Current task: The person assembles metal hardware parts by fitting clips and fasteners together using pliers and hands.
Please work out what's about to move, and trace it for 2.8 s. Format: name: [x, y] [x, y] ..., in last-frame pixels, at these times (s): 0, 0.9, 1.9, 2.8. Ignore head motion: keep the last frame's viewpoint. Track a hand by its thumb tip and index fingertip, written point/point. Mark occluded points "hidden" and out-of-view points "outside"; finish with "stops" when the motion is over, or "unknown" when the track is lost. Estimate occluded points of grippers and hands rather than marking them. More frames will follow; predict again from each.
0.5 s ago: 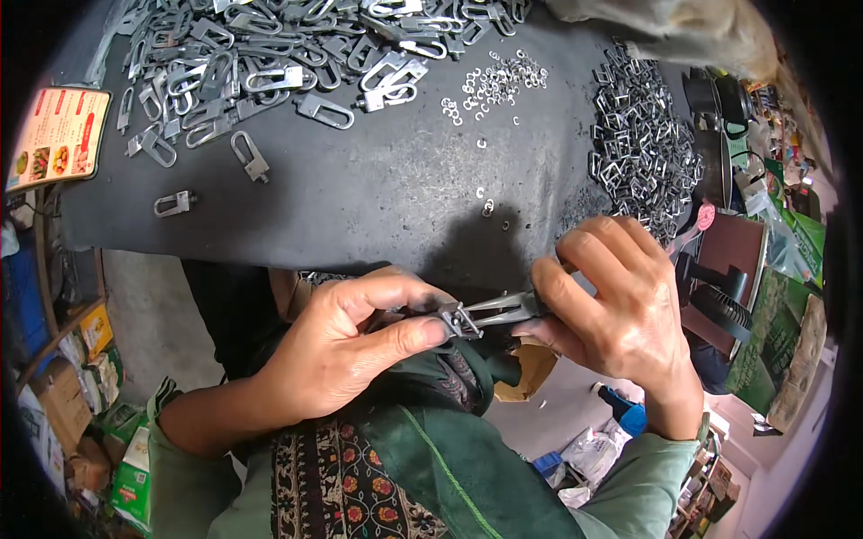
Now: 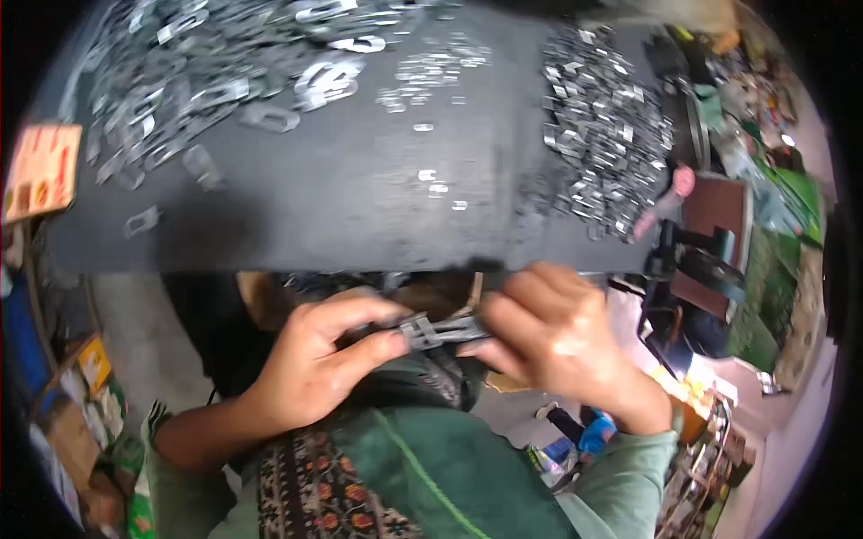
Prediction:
yellow-handled pliers: [469, 329] [582, 219] [542, 287] [472, 297]
gray metal hasp piece: [410, 331] [380, 337] [426, 336] [407, 335]
small rectangular metal clip: hidden hidden [511, 282] [437, 316]
left hand: [402, 341]/[407, 330] [375, 329]/[392, 328] [426, 332]/[433, 327] [411, 333]/[433, 307]
right hand: [476, 348]/[502, 317] [579, 233]/[593, 223] [513, 301]/[524, 296] [451, 324]/[485, 284]

